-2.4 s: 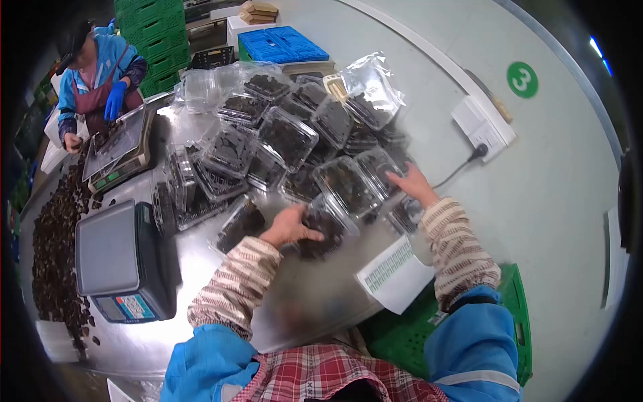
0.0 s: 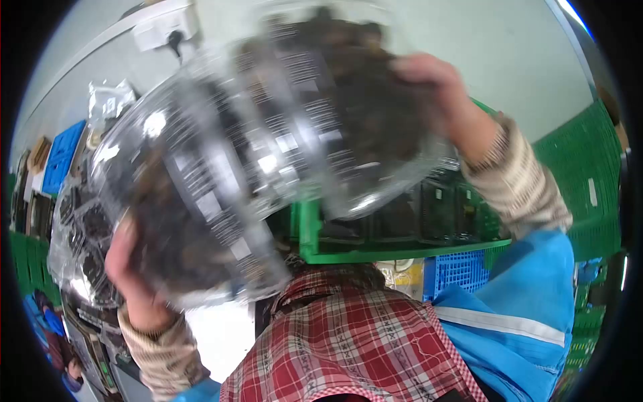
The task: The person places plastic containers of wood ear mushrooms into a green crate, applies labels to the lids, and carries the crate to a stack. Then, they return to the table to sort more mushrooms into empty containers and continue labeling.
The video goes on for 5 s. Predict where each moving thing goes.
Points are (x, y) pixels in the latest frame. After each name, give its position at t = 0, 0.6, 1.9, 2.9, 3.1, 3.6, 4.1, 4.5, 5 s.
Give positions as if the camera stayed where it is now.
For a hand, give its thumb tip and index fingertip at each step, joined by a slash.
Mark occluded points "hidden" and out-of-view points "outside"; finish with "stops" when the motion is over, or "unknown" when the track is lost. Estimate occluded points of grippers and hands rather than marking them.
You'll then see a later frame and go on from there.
white sheet of green labels: (233, 186) (233, 186) (258, 139) (331, 138) (337, 161) (372, 208) (335, 217) (225, 258) (231, 245)
clear plastic mushroom container: (186, 206) (380, 193) (342, 208) stops
clear plastic mushroom container: (236, 141) (402, 209) stops
clear plastic mushroom container: (281, 116) (441, 213) stops
clear plastic mushroom container: (357, 116) (497, 195) hidden hidden hidden hidden hidden hidden hidden
small green and white label: hidden hidden hidden hidden hidden hidden hidden (378, 113) (350, 183)
small green and white label: hidden hidden hidden hidden hidden hidden hidden (388, 122) (382, 165)
small green and white label: hidden hidden hidden hidden hidden hidden hidden (413, 126) (402, 167)
small green and white label: hidden hidden hidden hidden hidden hidden hidden (423, 131) (458, 166)
left hand: (130, 226)/(153, 203) (400, 175)/(390, 183) (163, 146)/(161, 152) (236, 161)/(229, 148) (217, 168)/(213, 162) (240, 196)/(230, 200) (211, 189)/(200, 215) (75, 268)/(78, 262) (78, 257)/(73, 244)
right hand: (407, 67)/(381, 68) (508, 192)/(499, 191) (381, 125)/(373, 82) (427, 111)/(411, 104) (420, 131)/(410, 125) (429, 146)/(412, 121) (377, 155)/(371, 142) (389, 112)/(383, 114) (389, 166)/(394, 153)

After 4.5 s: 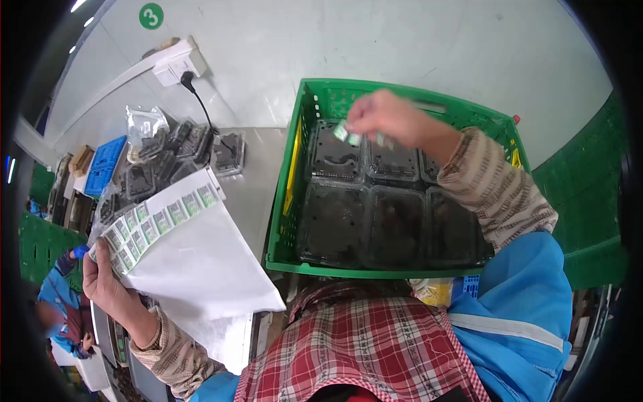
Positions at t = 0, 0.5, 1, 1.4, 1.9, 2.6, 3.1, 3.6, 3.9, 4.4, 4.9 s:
white sheet of green labels: (186, 249) (200, 248) (253, 197) (343, 174) (426, 199) (409, 209) (420, 220) (396, 215) (393, 211) (386, 211) (373, 206)
small green and white label: (343, 131) (337, 201) stops
small green and white label: (355, 139) (371, 181) (408, 205) stops
small green and white label: (381, 140) (391, 182) (466, 195) (462, 203) stops
small green and white label: (390, 144) (447, 178) (484, 204) (505, 204) (500, 213) stops
small green and white label: hidden hidden hidden hidden hidden hidden hidden hidden hidden (413, 130) (334, 132)
left hand: (99, 243)/(102, 240) (103, 238)/(101, 231) (135, 177)/(119, 138) (244, 76)/(245, 74) (408, 139)/(406, 132) (398, 161)/(388, 164) (400, 159)/(397, 172) (358, 172)/(353, 182) (355, 170)/(355, 175) (357, 172)/(355, 175) (341, 167)/(337, 179)
right hand: (349, 128)/(350, 130) (376, 182)/(383, 169) (466, 198)/(463, 183) (503, 203)/(497, 187) (488, 169)/(489, 136) (432, 158)/(426, 148) (429, 183)/(435, 177) (486, 149)/(489, 144) (459, 134)/(459, 126) (397, 129)/(385, 119) (334, 133)/(320, 127)

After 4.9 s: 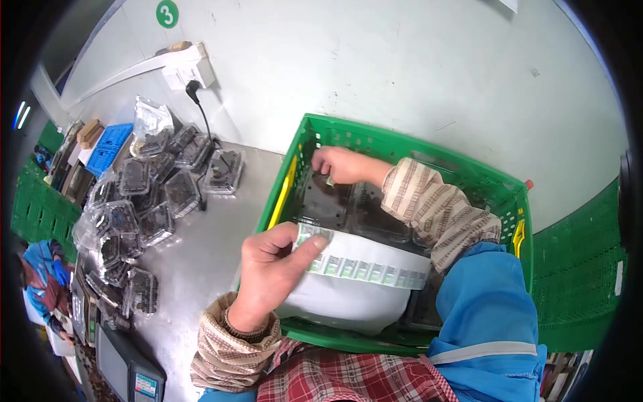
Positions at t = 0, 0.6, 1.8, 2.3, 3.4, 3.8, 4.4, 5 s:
white sheet of green labels: (350, 279) (216, 240) (228, 230) stops
clear plastic mushroom container: (142, 291) (142, 291) (136, 285) (150, 281) (289, 174) (418, 198) (333, 192) (333, 192)
clear plastic mushroom container: hidden hidden hidden (170, 307) (337, 185) (397, 239) (399, 200) (399, 200)
clear plastic mushroom container: hidden (183, 193) (183, 193) (183, 193) (389, 148) (467, 237) (458, 218) (458, 218)
clear plastic mushroom container: (223, 171) (223, 171) (207, 173) (155, 211) (431, 167) (493, 210) (506, 236) (506, 236)
small green and white label: (331, 181) hidden hidden hidden hidden (344, 178) hidden hidden
left hand: (320, 241)/(313, 252) (184, 254)/(189, 256) (124, 289)/(123, 285) (135, 286)/(140, 299) (249, 177)/(264, 155) (416, 188)/(402, 187) (437, 268)/(435, 248) (429, 357)/(440, 325)
right hand: (332, 179)/(318, 169) (278, 198)/(272, 176) (221, 160)/(221, 161) (157, 205)/(159, 201) (463, 148)/(451, 146) (503, 204)/(494, 201) (495, 134)/(503, 122) outside

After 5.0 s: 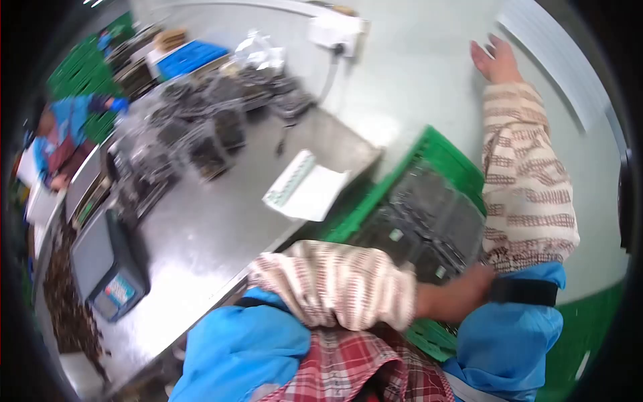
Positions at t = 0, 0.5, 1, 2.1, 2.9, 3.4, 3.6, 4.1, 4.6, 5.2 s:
white sheet of green labels: (306, 188) (306, 188) (306, 188) (306, 188) (306, 188) (306, 188) (306, 188) (306, 188) (306, 188) (358, 153)
clear plastic mushroom container: hidden (129, 150) (139, 154) (143, 192) (405, 169) (447, 257) (420, 252) (403, 239) (392, 247) (392, 247)
clear plastic mushroom container: hidden hidden hidden hidden (428, 206) (433, 285) stops
clear plastic mushroom container: (206, 153) (206, 153) (206, 153) (200, 194) (461, 225) (471, 312) stops
clear plastic mushroom container: (229, 126) (229, 126) (223, 122) (199, 176) (499, 229) (515, 324) (494, 331) (491, 326) hidden hidden
left hand: (492, 314)/(506, 287) (264, 207)/(266, 187) (154, 164)/(151, 177) (151, 198)/(156, 201) (361, 155)/(372, 160) (438, 244)/(426, 252) (412, 241)/(393, 237) (387, 241)/(389, 200) (291, 187)/(272, 173) (329, 128)/(325, 120)
right hand: (486, 33)/(487, 37) (262, 116)/(270, 120) (229, 124)/(239, 124) (206, 162)/(205, 166) (525, 214)/(515, 215) (533, 323)/(525, 320) (509, 326)/(503, 327) (495, 287)/(509, 275) (501, 284)/(511, 274) (419, 174)/(441, 125)

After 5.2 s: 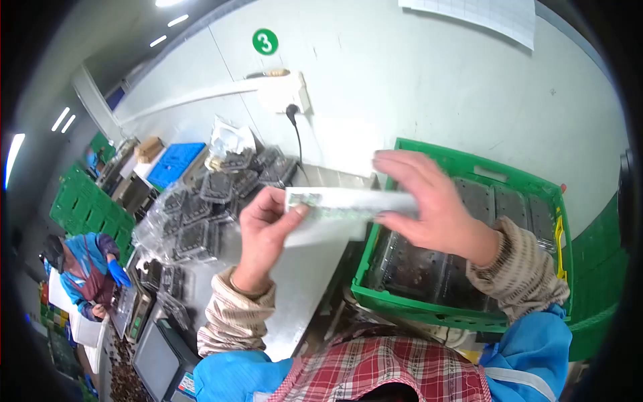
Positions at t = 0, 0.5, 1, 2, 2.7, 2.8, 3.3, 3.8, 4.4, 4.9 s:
white sheet of green labels: (337, 213) (308, 238) (303, 263) (353, 210) (473, 229) (478, 233) (469, 250) (466, 259) (440, 272) (452, 281)
small green and white label: hidden hidden hidden hidden hidden hidden hidden hidden (537, 250) (514, 265)
left hand: (303, 208)/(298, 204) (289, 233)/(280, 225) (288, 236)/(272, 236) (260, 187)/(259, 167) (421, 182)/(424, 171) (453, 187)/(456, 176) (423, 198)/(422, 194) (430, 202)/(430, 197) (401, 209)/(402, 209) (416, 227)/(416, 227)
right hand: (387, 212)/(383, 167) (329, 225)/(316, 206) (297, 227)/(293, 217) (477, 243)/(480, 221) (541, 204)/(538, 182) (537, 210)/(535, 186) (525, 239)/(528, 240) (516, 231)/(519, 222) (539, 248)/(539, 249) (551, 267)/(553, 257)

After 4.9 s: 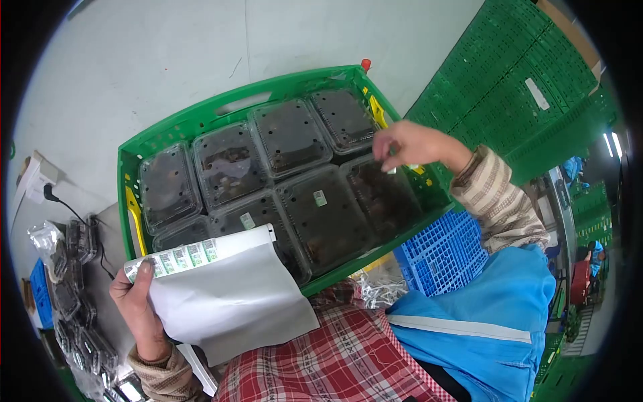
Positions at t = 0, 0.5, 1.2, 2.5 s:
white sheet of green labels: (226, 291) (219, 283) (212, 281) (209, 283)
small green and white label: (391, 170) (384, 156) (383, 169) (383, 169)
small green and white label: (413, 166) hidden hidden (282, 115)
right hand: (384, 169)/(381, 154) (383, 152)/(375, 142) (336, 93)/(322, 88) (282, 113)/(286, 110)

